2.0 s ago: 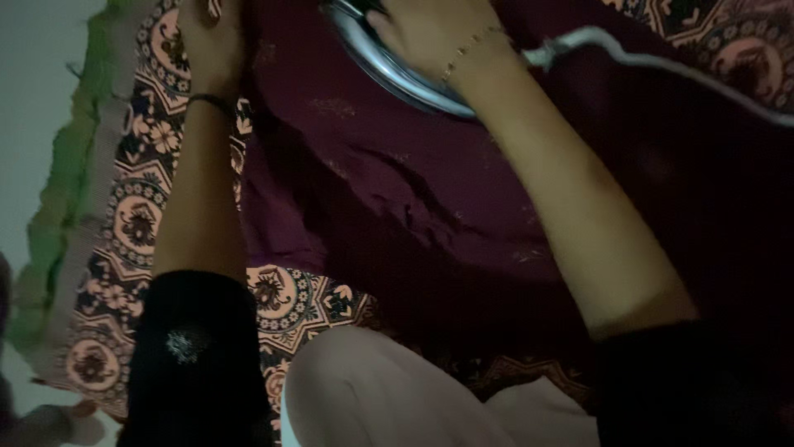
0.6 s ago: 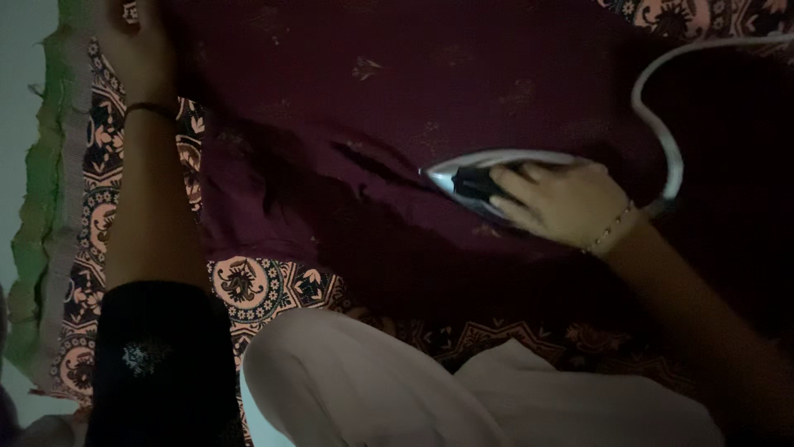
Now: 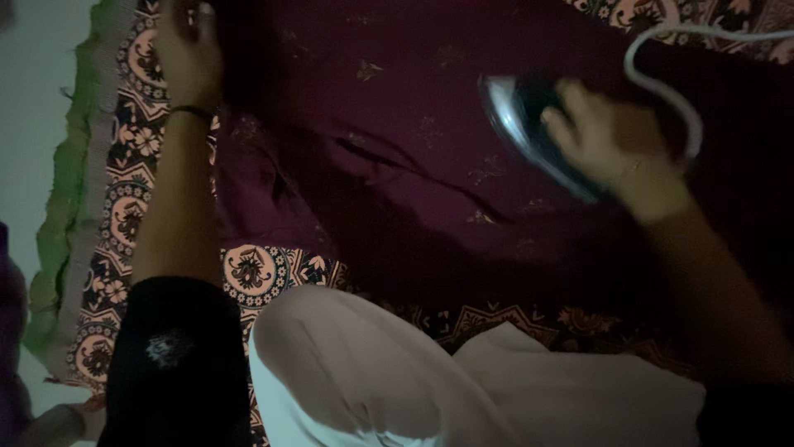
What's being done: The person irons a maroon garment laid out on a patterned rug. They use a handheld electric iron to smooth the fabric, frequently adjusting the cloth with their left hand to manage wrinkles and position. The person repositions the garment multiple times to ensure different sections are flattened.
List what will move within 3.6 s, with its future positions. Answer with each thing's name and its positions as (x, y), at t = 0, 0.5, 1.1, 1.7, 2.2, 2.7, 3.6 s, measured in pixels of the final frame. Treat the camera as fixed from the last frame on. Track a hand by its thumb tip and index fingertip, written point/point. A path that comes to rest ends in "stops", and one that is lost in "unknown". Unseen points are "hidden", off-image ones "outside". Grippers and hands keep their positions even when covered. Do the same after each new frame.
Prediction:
black and silver electric iron: (552, 137) (610, 190) (688, 135) (728, 150) (770, 135) outside (574, 181)
maroon garment: (447, 137) (487, 145) (499, 137) (531, 105) (510, 122) (530, 139) (470, 120)
left hand: (206, 11)/outside (417, 96)/(413, 65) outside (487, 147)/(489, 127) (546, 229)/(561, 217) (703, 263)/(698, 242) (328, 219)/(297, 203)
right hand: (545, 112)/(564, 87) (614, 175)/(636, 148) (700, 115)/(729, 95) (765, 119)/outside outside outside (578, 167)/(597, 136)

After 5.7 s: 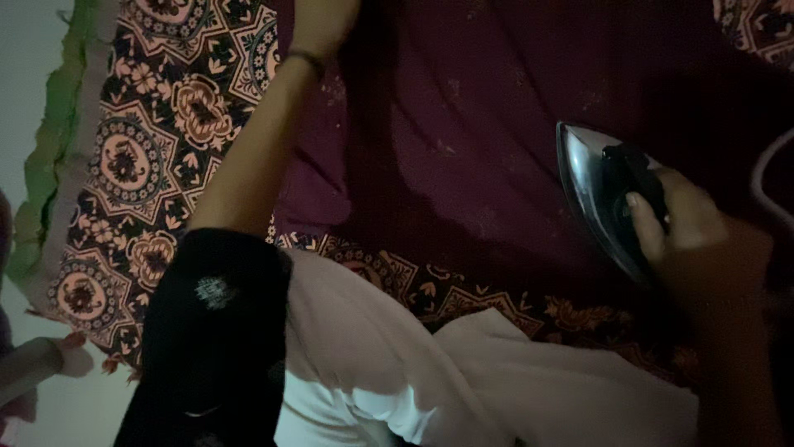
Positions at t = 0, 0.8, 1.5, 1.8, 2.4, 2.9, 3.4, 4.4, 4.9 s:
black and silver electric iron: (618, 201) (567, 264) (454, 247) (403, 217) (362, 111) (362, 181) (371, 156) (471, 235) (482, 227)
maroon garment: (527, 124) (560, 106) (548, 97) (554, 96) (552, 123) (557, 115) (548, 120) (559, 104) (542, 93)
left hand: (358, 13)/outside (317, 154)/(305, 146) (301, 172)/(296, 158) (303, 169)/(301, 158) (298, 161)/(299, 161) (295, 160)/(297, 155) (291, 157)/(292, 156) (346, 115)/(336, 94) (336, 160)/(324, 136)
right hand: (634, 193)/(658, 173) (562, 255)/(583, 224) (438, 251)/(448, 222) (388, 214)/(401, 191) (339, 87)/(350, 55) (338, 177)/(357, 155) (357, 142)/(380, 126) (463, 232)/(481, 211) (471, 208)/(490, 187)

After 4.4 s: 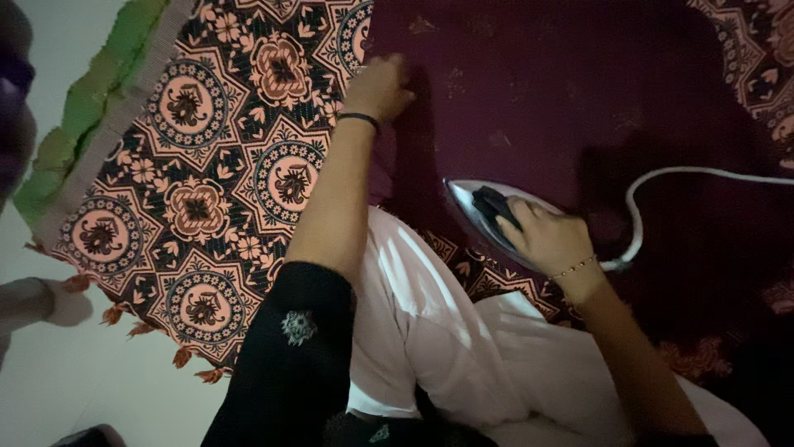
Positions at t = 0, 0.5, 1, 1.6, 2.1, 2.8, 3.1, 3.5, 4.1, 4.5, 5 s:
black and silver electric iron: (506, 221) (518, 215) (537, 187) (415, 176) (366, 147) (366, 165) (368, 152) (383, 158) (506, 176) (529, 215) (544, 203)
maroon garment: (564, 137) (552, 124) (539, 102) stops
left hand: (405, 96)/(399, 76) (384, 136)/(376, 111) (458, 217)/(454, 182) (474, 282)/(466, 241) (473, 255)/(460, 227) (452, 244)/(433, 217) (453, 244)/(433, 218) (455, 220)/(447, 217) (451, 207)/(448, 200) (451, 209)/(453, 177) (465, 212)/(456, 175)
right hand: (502, 217)/(517, 202) (516, 196)/(531, 182) (536, 160)/(555, 146) (404, 163)/(410, 141) (360, 132)/(371, 111) (355, 148)/(361, 127) (356, 140)/(362, 120) (373, 137)/(380, 118) (504, 157)/(519, 139) (523, 199)/(533, 178) (542, 179)/(555, 164)

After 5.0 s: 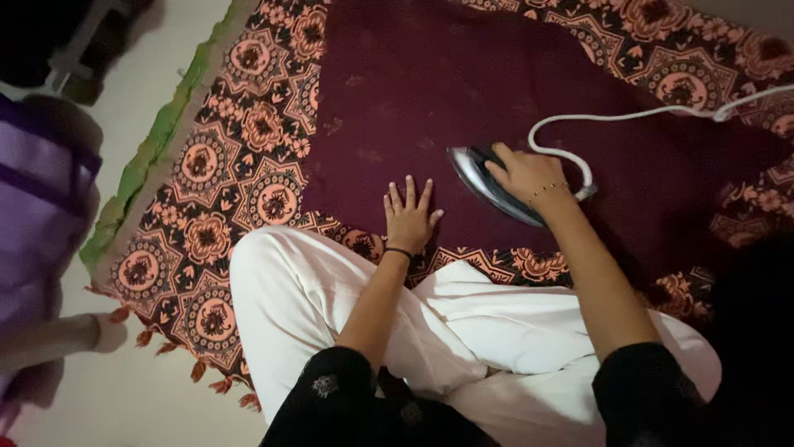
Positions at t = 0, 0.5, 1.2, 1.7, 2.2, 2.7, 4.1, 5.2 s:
black and silver electric iron: (500, 184) (499, 183) (505, 172) (497, 173) (476, 170) (474, 177) (500, 148) (524, 146)
maroon garment: (509, 130) (502, 130) (499, 122) (501, 124) (502, 116) (484, 119) (488, 119) (489, 135)
left hand: (442, 209)/(429, 180) (393, 187)/(361, 188) (342, 207)/(346, 215) (344, 203)/(314, 186) (392, 186)/(362, 180) (321, 182)/(319, 189) (362, 82)/(346, 69) (341, 50)/(330, 48)
right hand: (490, 164)/(502, 151) (488, 156)/(499, 145) (498, 143)/(513, 129) (483, 149)/(496, 135) (465, 156)/(477, 137) (465, 160)/(476, 144) (501, 133)/(514, 118) (525, 131)/(538, 127)

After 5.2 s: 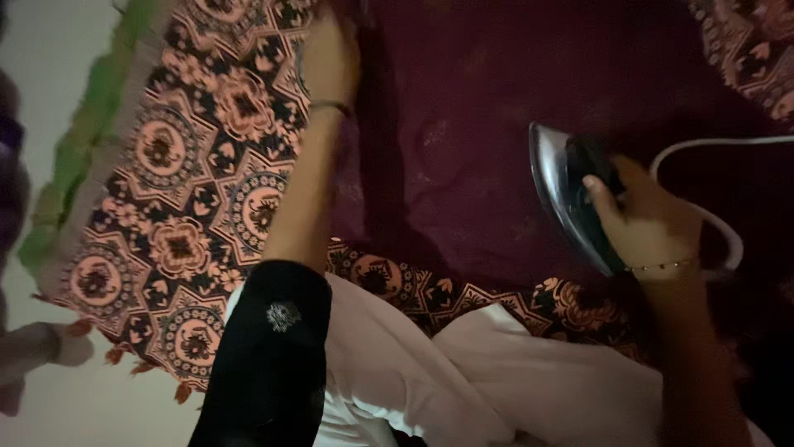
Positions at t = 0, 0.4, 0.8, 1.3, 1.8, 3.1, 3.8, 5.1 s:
black and silver electric iron: (583, 196) (585, 209) (593, 207) (583, 204) (600, 201) (531, 205) (538, 54) (497, 189)
maroon garment: (521, 130) (527, 113) (526, 112) (524, 114) (517, 128) (524, 122) (501, 136) (512, 134)
left hand: (350, 30)/(335, 26) (335, 100)/(324, 100) (346, 88)/(330, 94) (348, 98)/(331, 90) (372, 102)/(360, 100) (452, 235)/(451, 224) (454, 243)/(445, 212) (547, 258)/(558, 227)
right hand: (590, 180)/(605, 171) (589, 187)/(607, 167) (593, 185)/(611, 165) (583, 185)/(602, 167) (604, 175)/(624, 158) (522, 191)/(530, 163) (536, 22)/(558, 2) (491, 177)/(504, 155)

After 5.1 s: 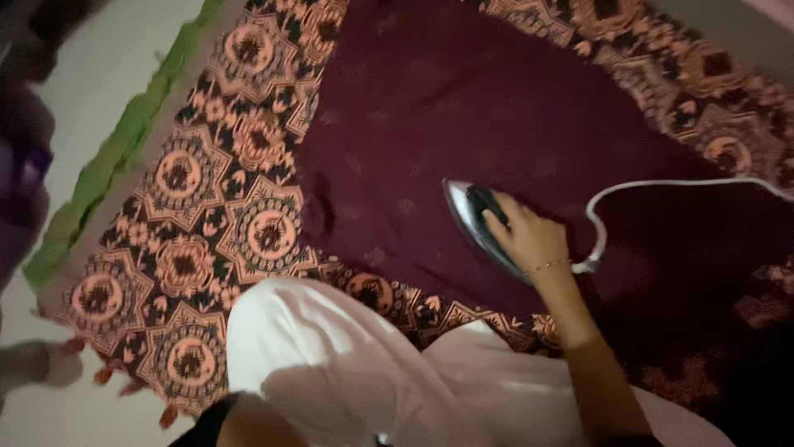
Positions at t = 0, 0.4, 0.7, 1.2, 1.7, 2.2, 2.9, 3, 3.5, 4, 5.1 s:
black and silver electric iron: (490, 226) (504, 184) (515, 161) (486, 135) (443, 178) (446, 146) (478, 150) (468, 192) (533, 131) (480, 182) (604, 149)
left hand: (552, 290)/(557, 263) (531, 284)/(515, 261) (432, 239)/(436, 197) (419, 214)/(402, 186) (418, 221)/(399, 199) (417, 215)/(402, 198) (420, 221)/(405, 200) (417, 216)/(403, 198) (412, 206)/(398, 191) (408, 208)/(393, 190) (408, 214)/(391, 191)
right hand: (486, 215)/(496, 196) (497, 166)/(510, 148) (507, 136)/(523, 122) (479, 104)/(496, 96) (438, 162)/(449, 145) (439, 130)/(453, 109) (478, 133)/(494, 115) (470, 174)/(484, 153) (530, 99)/(555, 85) (474, 160)/(488, 142) (609, 121)/(631, 113)

